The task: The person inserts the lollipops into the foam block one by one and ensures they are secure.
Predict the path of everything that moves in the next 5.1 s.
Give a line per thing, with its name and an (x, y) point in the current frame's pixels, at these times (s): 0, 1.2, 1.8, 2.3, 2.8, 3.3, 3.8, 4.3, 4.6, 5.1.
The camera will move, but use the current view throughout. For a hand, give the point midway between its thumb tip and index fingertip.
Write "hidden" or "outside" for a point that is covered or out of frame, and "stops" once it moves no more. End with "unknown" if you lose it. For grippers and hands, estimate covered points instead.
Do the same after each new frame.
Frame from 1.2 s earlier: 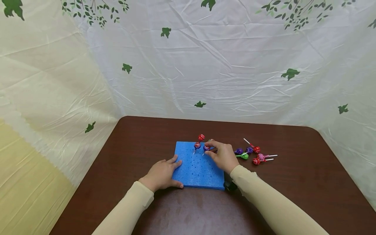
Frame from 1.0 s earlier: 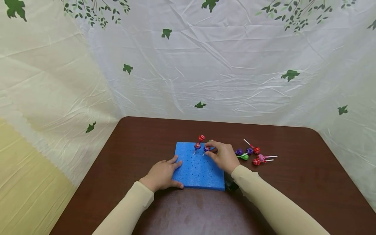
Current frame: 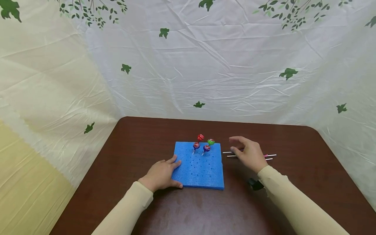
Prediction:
red lollipop: (255, 161) (255, 161) (254, 160) (250, 150) (241, 143) (227, 139) (216, 142) (201, 144) (197, 146) (195, 148)
right hand: (235, 143) (260, 157) (257, 159) (254, 150) (245, 143) (230, 138) (220, 142) (206, 144) (202, 147) (199, 147)

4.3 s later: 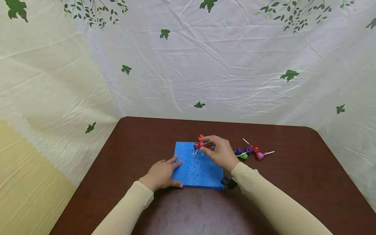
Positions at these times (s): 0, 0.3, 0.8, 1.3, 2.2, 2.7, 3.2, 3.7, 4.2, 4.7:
red lollipop: (201, 145) (197, 147) (195, 148) (196, 147) (194, 150) stops
right hand: (206, 145) (202, 147) (199, 148) (200, 147) (198, 149) (198, 149) (202, 149) (220, 148) (237, 148) (248, 149)

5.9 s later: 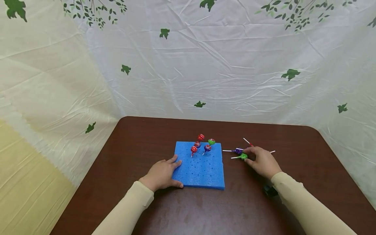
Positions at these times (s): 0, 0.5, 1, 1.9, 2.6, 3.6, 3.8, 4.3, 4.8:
green lollipop: (244, 156) (244, 156) (244, 154) (236, 149) (224, 144) (221, 145) stops
right hand: (249, 155) (248, 156) (248, 154) (240, 148) (229, 143) (225, 144) stops

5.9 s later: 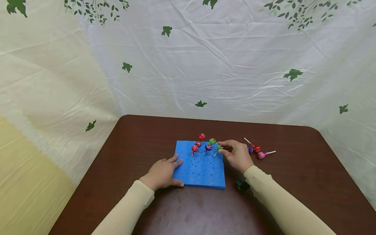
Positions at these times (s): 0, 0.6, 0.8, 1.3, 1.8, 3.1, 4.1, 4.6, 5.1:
right hand: (224, 147) (223, 146) (224, 146) (223, 146) (223, 147) (225, 147) (254, 147) (253, 149) (252, 152)

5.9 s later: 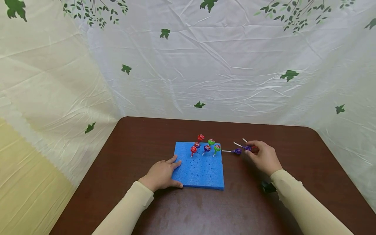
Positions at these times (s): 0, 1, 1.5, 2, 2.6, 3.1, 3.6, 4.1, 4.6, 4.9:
purple lollipop: (248, 148) (247, 146) (245, 143) (236, 142) (217, 146) (209, 149) (207, 151) (204, 152) stops
right hand: (250, 147) (251, 145) (249, 143) (240, 141) (221, 145) (213, 150) (211, 150) (208, 152) stops

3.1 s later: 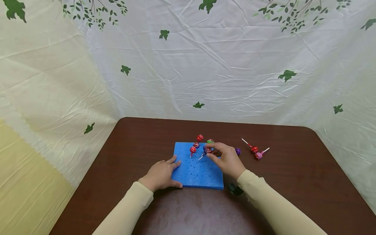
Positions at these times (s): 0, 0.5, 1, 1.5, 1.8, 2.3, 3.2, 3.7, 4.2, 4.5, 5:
purple lollipop: (208, 150) (206, 152) (203, 154) (202, 154) stops
right hand: (212, 151) (209, 151) (207, 154) (206, 154) (205, 154) (205, 153) (206, 153) (215, 147) (240, 139) (244, 142) (243, 148)

